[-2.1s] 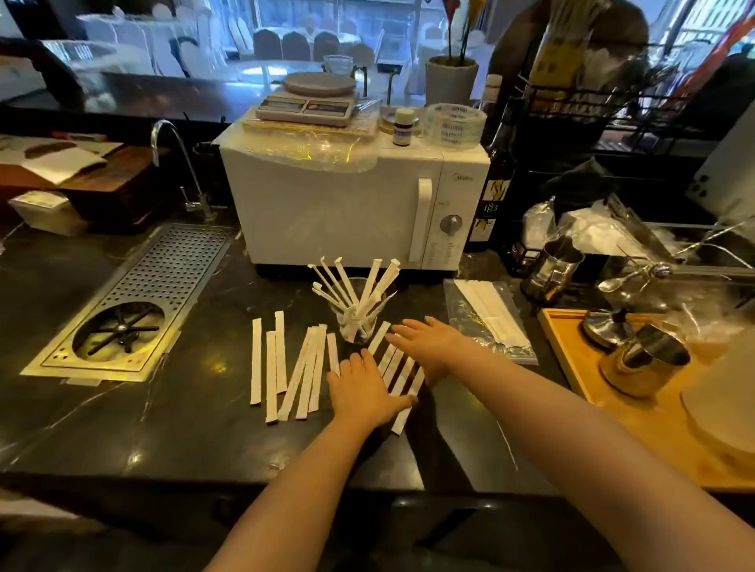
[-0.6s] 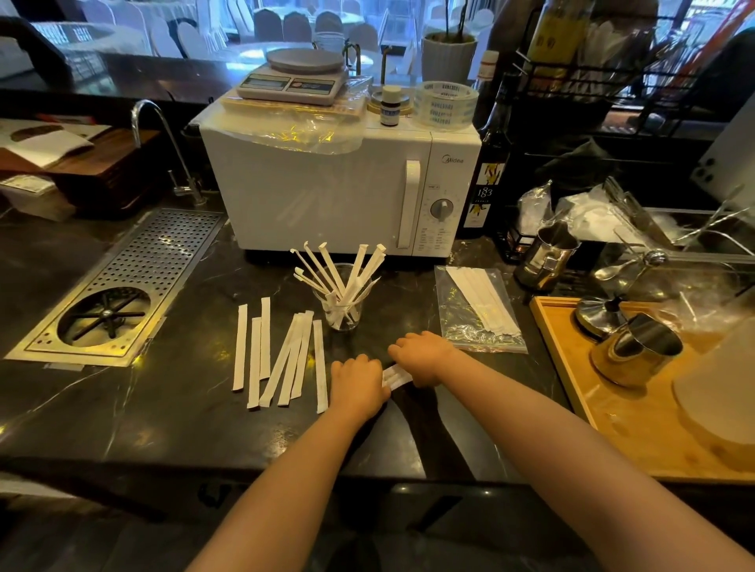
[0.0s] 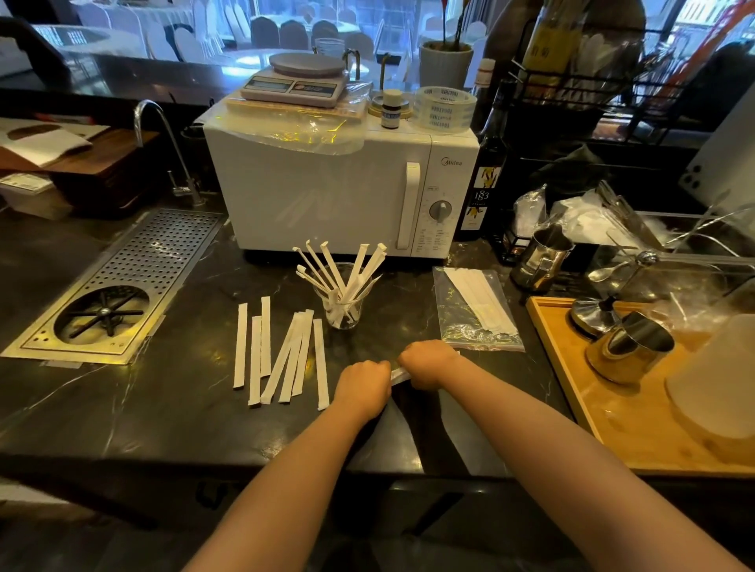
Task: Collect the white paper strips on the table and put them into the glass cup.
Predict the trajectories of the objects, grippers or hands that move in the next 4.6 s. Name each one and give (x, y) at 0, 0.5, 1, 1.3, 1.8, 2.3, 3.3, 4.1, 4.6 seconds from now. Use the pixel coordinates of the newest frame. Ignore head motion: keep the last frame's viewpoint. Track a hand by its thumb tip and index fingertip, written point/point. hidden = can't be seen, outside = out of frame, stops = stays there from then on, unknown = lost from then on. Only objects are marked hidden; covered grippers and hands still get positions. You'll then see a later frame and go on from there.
small bunch of white paper strips: (398, 376) (389, 349) (301, 325) (239, 329) (185, 324) (182, 311) (200, 307) (221, 316) (285, 312)
bunch of white paper strips: (281, 354) (281, 354) (281, 354) (281, 354) (273, 357) (256, 351) (269, 329) (274, 334) (312, 321)
left hand: (386, 376)/(378, 369) (382, 370)/(380, 376) (314, 326)/(323, 348) (254, 331)/(267, 352) (198, 321)/(206, 338) (193, 306)/(198, 324) (212, 305)/(215, 321) (257, 323)/(244, 336) (325, 346)/(315, 326)
right hand: (413, 373)/(409, 364) (378, 358)/(381, 341) (299, 317)/(283, 266) (265, 306)/(280, 267) (264, 334)/(325, 319) (230, 338)/(295, 320) (274, 335)/(283, 328) (260, 326)/(266, 324) (304, 317)/(304, 323)

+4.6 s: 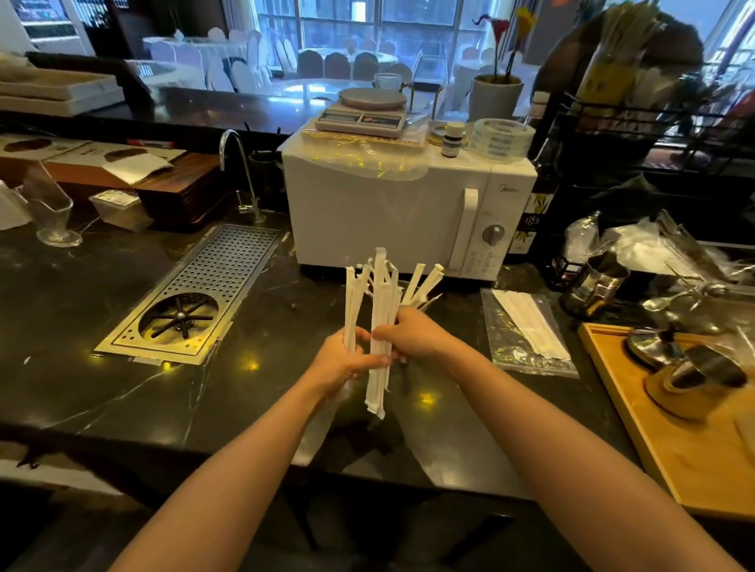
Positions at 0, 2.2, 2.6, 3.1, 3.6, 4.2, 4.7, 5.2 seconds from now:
small bunch of white paper strips: (352, 324) (407, 358) (409, 353) (405, 261) (411, 246) (400, 280) (397, 293) (396, 292)
bunch of white paper strips: (381, 334) (408, 357) (409, 352) (405, 259) (411, 244) (400, 279) (397, 292) (396, 292)
left hand: (388, 359)/(378, 339) (412, 354)/(413, 332) (420, 347)/(425, 327) (423, 257)/(431, 241) (419, 237)/(428, 232) (408, 256)/(402, 244) (401, 268)/(397, 266) (391, 254)/(392, 233)
right hand: (371, 329)/(371, 336) (389, 334)/(386, 308) (387, 336)/(391, 316) (385, 214)/(390, 221) (396, 199)/(394, 205) (399, 246)/(396, 239) (392, 262)/(386, 268) (402, 259)/(399, 242)

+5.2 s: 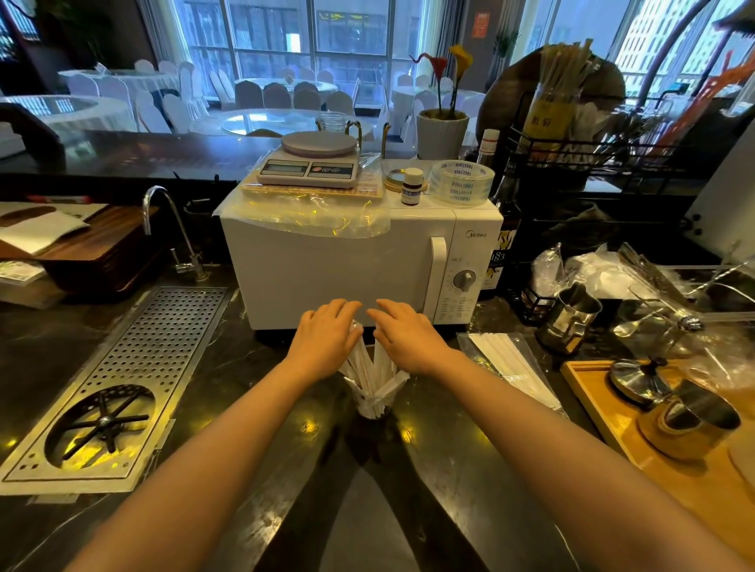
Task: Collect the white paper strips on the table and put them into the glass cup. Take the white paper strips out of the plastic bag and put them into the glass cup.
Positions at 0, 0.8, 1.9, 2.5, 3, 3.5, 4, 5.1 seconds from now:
clear plastic zip bag: (510, 369) (510, 369) (510, 369) (504, 379) (514, 380) (512, 372) (487, 396) (419, 511)
flat stack of white paper strips: (513, 369) (513, 369) (513, 369) (513, 369) (530, 377) (524, 372) (494, 404) (420, 529)
left hand: (361, 322)/(359, 295) (371, 319)/(371, 288) (528, 375)/(515, 334) (517, 428)/(503, 402) (511, 415)/(510, 413) (515, 402)/(507, 399) (512, 378)/(508, 393) (442, 437)/(423, 451)
right hand: (374, 326)/(368, 304) (368, 331)/(377, 292) (538, 370)/(558, 340) (542, 406)/(561, 382) (546, 417)/(551, 401) (553, 372)/(549, 367) (512, 349)/(518, 367) (407, 408)/(400, 430)

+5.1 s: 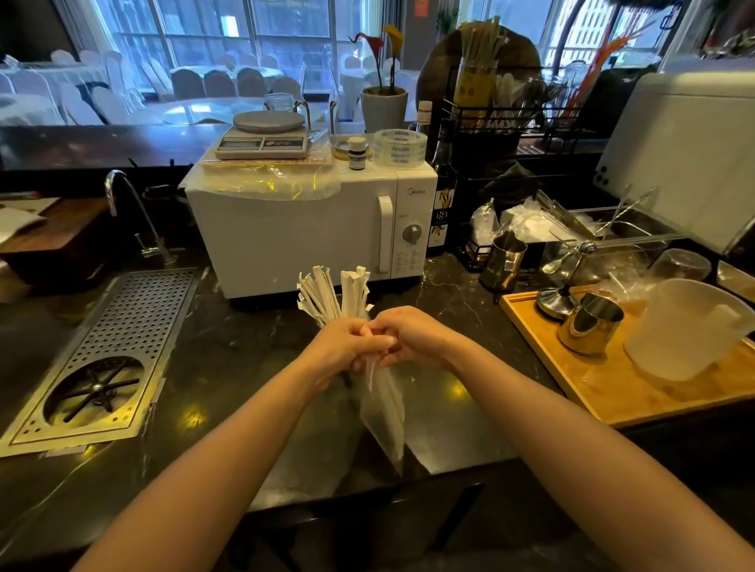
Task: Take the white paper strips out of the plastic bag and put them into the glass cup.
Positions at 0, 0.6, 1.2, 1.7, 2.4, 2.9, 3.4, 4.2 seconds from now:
clear plastic zip bag: (382, 401) (371, 381) (378, 385) (378, 388) (378, 389) (375, 387) (378, 392) (366, 389)
flat stack of white paper strips: (382, 407) (371, 390) (376, 397) (376, 400) (376, 398) (376, 402) (377, 404) (366, 402)
left hand: (393, 338)/(379, 348) (375, 293)/(389, 325) (392, 312)/(404, 332) (387, 314)/(400, 334) (386, 311)/(399, 333) (380, 315)/(391, 337) (373, 327)/(382, 341) (327, 341)/(319, 341)
right hand: (364, 322)/(359, 336) (364, 312)/(363, 326) (369, 333)/(377, 333) (373, 330)/(379, 333) (372, 323)/(376, 333) (372, 321)/(371, 335) (375, 324)/(375, 338) (415, 348)/(422, 347)

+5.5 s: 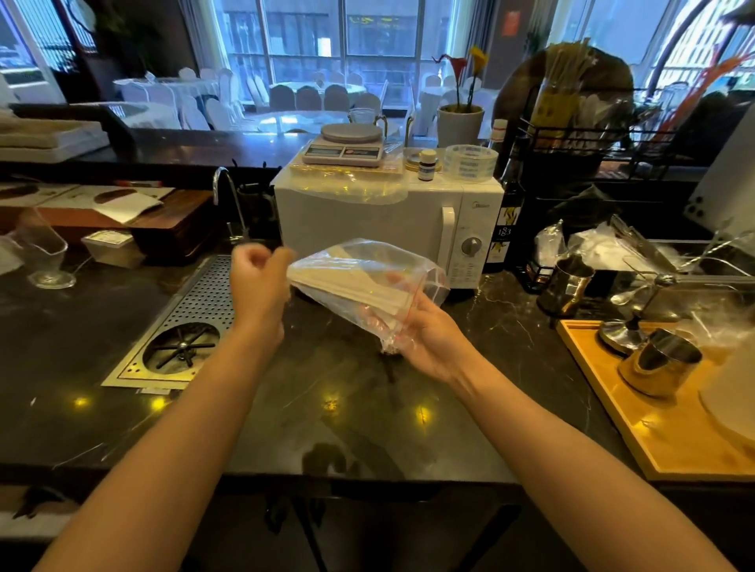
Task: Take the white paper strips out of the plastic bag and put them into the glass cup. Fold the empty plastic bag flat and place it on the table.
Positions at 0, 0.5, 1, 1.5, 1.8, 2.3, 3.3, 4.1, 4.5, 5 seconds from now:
clear plastic zip bag: (368, 289) (368, 301) (390, 282) (394, 256) (396, 246) (395, 260) (394, 272) (401, 242) (426, 197) (474, 199)
flat stack of white paper strips: (352, 287) (358, 285) (385, 267) (393, 245) (394, 235) (396, 268) (394, 298) stops
left hand: (292, 248)/(279, 249) (366, 282)/(368, 281) (393, 265)/(388, 255) (396, 238)/(397, 224) (395, 231)/(399, 220) (395, 251)/(400, 237) (397, 254)/(402, 260) (393, 210)/(401, 212) (413, 168)/(420, 171) (453, 163)/(462, 169)
right hand: (384, 308)/(379, 272) (388, 319)/(378, 284) (444, 237)/(409, 267) (395, 255)/(393, 243) (392, 246)/(393, 229) (390, 261)/(397, 240) (397, 266)/(393, 266) (406, 221)/(401, 226) (452, 174)/(437, 184) (513, 168)/(494, 192)

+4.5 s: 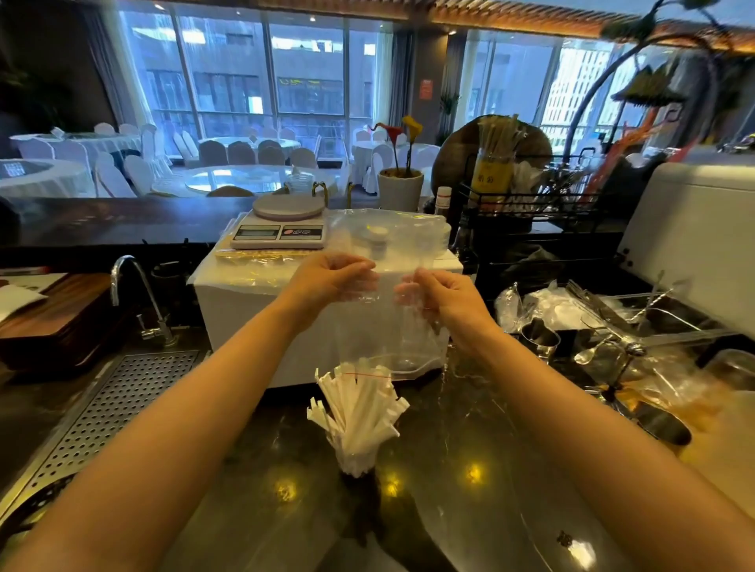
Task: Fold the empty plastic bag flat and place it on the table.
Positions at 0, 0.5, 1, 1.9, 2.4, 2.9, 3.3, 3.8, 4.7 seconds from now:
clear plastic zip bag: (387, 295) (441, 291) (491, 325) (488, 410) (499, 432) (486, 437) stops
left hand: (367, 262)/(376, 265) (412, 252)/(423, 257) (470, 288)/(477, 293) (452, 388)/(460, 396) (486, 413)/(469, 387) (502, 456)/(482, 419) (503, 468)/(482, 427) (495, 415)/(491, 394) (479, 440)/(462, 412)
right hand: (414, 268)/(398, 281) (479, 256)/(461, 280) (520, 357)/(522, 347) (541, 449)/(547, 447) (531, 428)/(531, 421) (496, 396)/(497, 403) (495, 389)/(498, 395) (518, 445)/(532, 432) (536, 463)/(531, 461)

